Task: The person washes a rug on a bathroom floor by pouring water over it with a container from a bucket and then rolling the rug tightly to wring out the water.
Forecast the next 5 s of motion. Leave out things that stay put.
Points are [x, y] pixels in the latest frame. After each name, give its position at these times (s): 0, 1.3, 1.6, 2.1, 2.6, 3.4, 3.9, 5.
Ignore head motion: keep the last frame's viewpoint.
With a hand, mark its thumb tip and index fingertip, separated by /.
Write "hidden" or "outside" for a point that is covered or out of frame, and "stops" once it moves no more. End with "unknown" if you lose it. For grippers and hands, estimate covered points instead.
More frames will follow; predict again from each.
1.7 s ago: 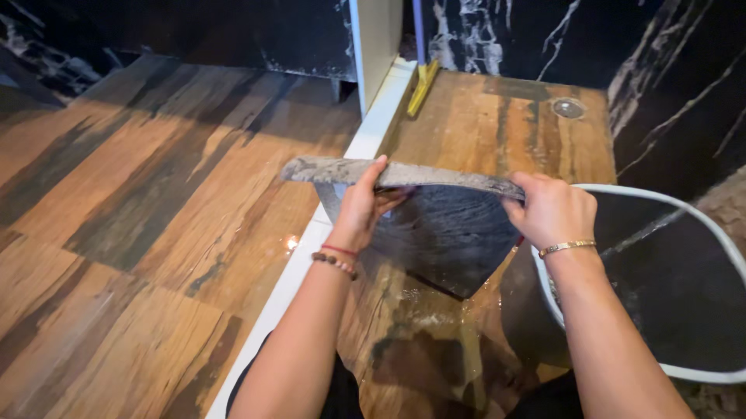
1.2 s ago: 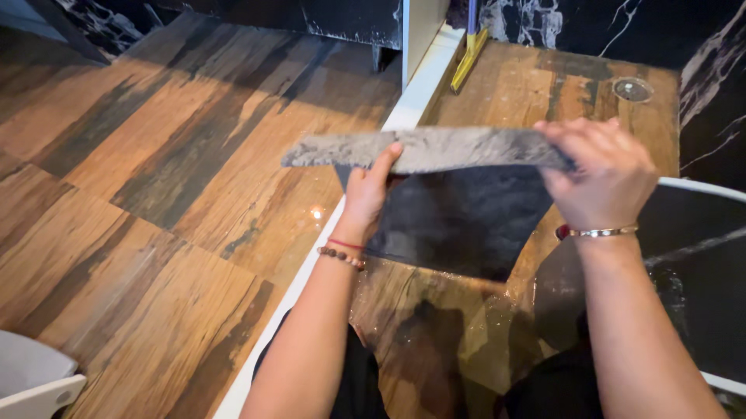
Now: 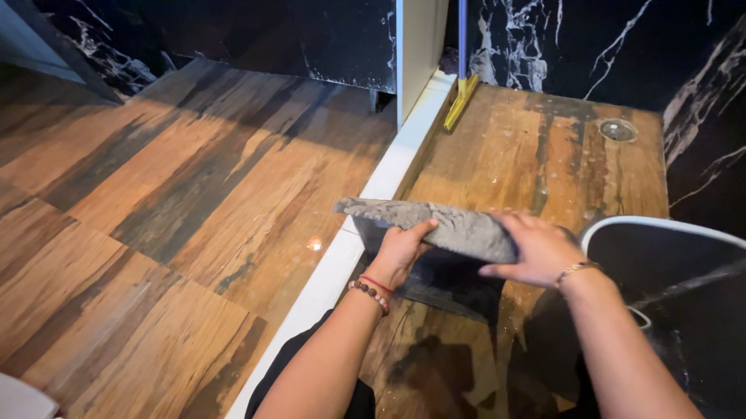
gray marbled rug: [437, 247] [455, 268] [452, 265] [456, 270] [445, 298] [447, 297] [458, 278] [457, 288]
left hand: [432, 220]/[436, 222] [425, 277]/[428, 261] [422, 266]/[429, 251] [427, 264]/[436, 249] [423, 310]/[426, 297] [424, 338]/[424, 309] [424, 298]/[426, 266] [436, 337]/[445, 310]
right hand: [487, 275]/[490, 210] [451, 273]/[448, 259] [456, 274]/[449, 248] [472, 292]/[465, 256] [462, 320]/[442, 280] [461, 291]/[450, 282] [481, 296]/[457, 230] [464, 283]/[461, 280]

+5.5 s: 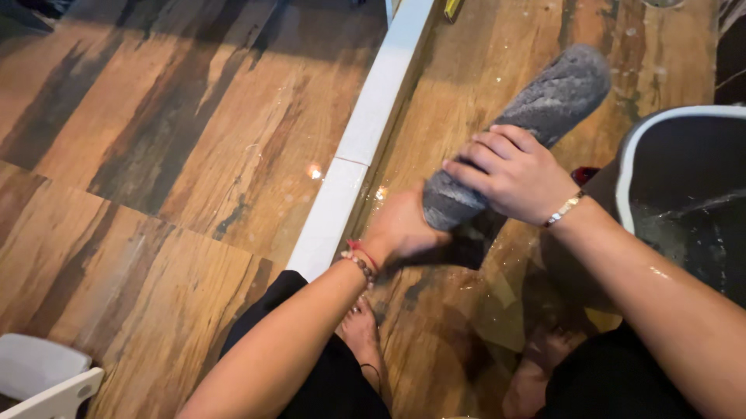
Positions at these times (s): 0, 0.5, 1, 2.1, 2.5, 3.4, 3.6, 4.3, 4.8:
gray marbled rug: [478, 180] [441, 183] [471, 176] [467, 197] [488, 182] [468, 186] [476, 200] [440, 217] [441, 229]
left hand: [448, 234]/[429, 199] [412, 177]/[427, 153] [433, 221]/[420, 172] [431, 266]/[417, 167] [450, 237]/[433, 176] [418, 264]/[409, 177] [434, 285]/[426, 233] [397, 246]/[399, 205] [394, 248]/[404, 218]
right hand: [475, 175]/[446, 159] [478, 222]/[473, 155] [500, 174]/[473, 146] [480, 196]/[447, 183] [517, 211]/[461, 158] [478, 198]/[449, 180] [473, 217]/[447, 207] [477, 250]/[471, 194] [473, 255]/[472, 213]

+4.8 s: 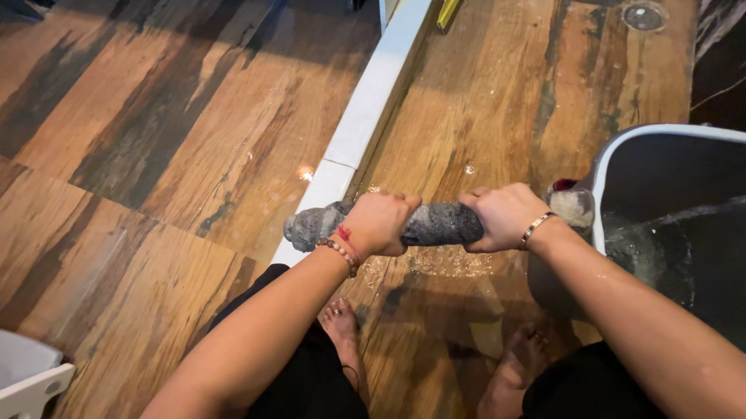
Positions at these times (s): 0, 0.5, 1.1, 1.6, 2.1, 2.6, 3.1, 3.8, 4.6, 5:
gray marbled rug: [441, 223] [433, 259] [426, 251] [427, 263] [431, 256] [424, 268] [427, 253] [419, 258] [418, 268] [424, 246]
left hand: [393, 242]/[404, 212] [401, 287]/[406, 253] [439, 264]/[424, 221] [430, 253]/[422, 246] [398, 243]/[379, 235] [384, 241]/[372, 244] [421, 256]/[412, 221] [446, 279]/[434, 237] [463, 294]/[476, 259] [462, 269]/[479, 234]
right hand: [472, 250]/[472, 209] [464, 283]/[452, 248] [428, 246]/[438, 239] [432, 238]/[439, 249] [398, 254]/[402, 238] [387, 251]/[397, 251] [448, 298]/[438, 238] [470, 278]/[456, 241] [465, 292]/[482, 245] [473, 278]/[518, 242]

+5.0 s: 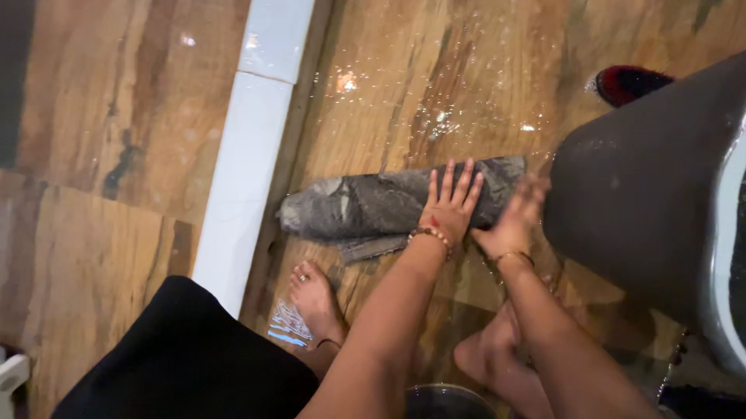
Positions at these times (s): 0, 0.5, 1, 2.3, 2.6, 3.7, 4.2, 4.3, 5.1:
gray marbled rug: [402, 206] [403, 221] [464, 299] [371, 141] [416, 128] [458, 296] stops
left hand: [455, 226]/[476, 178] [425, 298]/[379, 222] [460, 262]/[403, 157] [243, 163]/[235, 129] [478, 212]/[438, 139] [316, 288]/[561, 188] [495, 190]/[507, 175] [508, 177]/[516, 162] [493, 74]/[494, 120]
right hand: [470, 230]/[529, 180] [493, 196]/[539, 210] [439, 188]/[445, 194] outside [522, 28]/[547, 39] outside [635, 240]/[636, 176] [620, 233]/[625, 180] outside

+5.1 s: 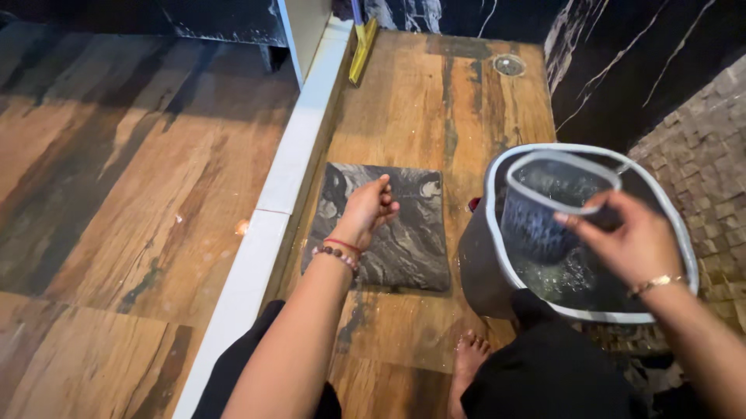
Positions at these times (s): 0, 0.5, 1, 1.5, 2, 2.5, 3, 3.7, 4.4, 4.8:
gray marbled rug: [382, 229] [382, 229] [382, 229] [382, 229] [382, 229] [382, 229] [382, 229] [372, 218] [373, 217] [376, 222]
gray plastic mug with white rim: [554, 207] [401, 155] [387, 189] [379, 212] [381, 220] [366, 288] [372, 305] [386, 294] [466, 237] [549, 253]
left hand: [385, 178]/[388, 192] [367, 173]/[365, 182] [355, 189]/[351, 190] [356, 190]/[360, 178] [344, 199]/[344, 190] [338, 237]/[335, 234] [321, 253]/[316, 246] [331, 287]/[302, 267] [328, 277]/[304, 267] [340, 272]/[318, 255]
right hand: [564, 227]/[591, 217] [417, 199]/[430, 172] [395, 212]/[415, 193] [414, 251]/[415, 244] [402, 241]/[409, 171] [372, 300]/[396, 285] [356, 290]/[392, 292] [377, 250]/[406, 276] [444, 194]/[484, 208] [531, 218]/[575, 225]

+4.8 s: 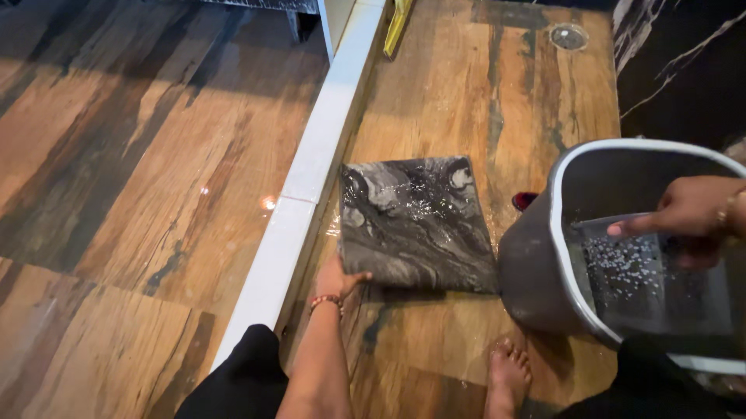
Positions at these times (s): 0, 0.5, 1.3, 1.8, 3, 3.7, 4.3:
gray marbled rug: [415, 226] [423, 223] [412, 231] [405, 234] [399, 213] [414, 222] [405, 227]
gray plastic mug with white rim: [629, 274] [607, 247] [567, 201] [598, 217] [601, 241] [601, 241] hidden
left hand: [370, 275]/[346, 255] [371, 266]/[359, 217] [367, 235]/[390, 213] [401, 289]/[400, 275] [378, 280]/[384, 253] [376, 312]/[374, 266] [381, 279]/[380, 269]
right hand: [613, 232]/[671, 244] [583, 293]/[583, 284] [529, 219]/[523, 181] [609, 251]/[617, 231] [608, 304]/[604, 236] [398, 286]/[394, 240] [425, 274]/[420, 258]

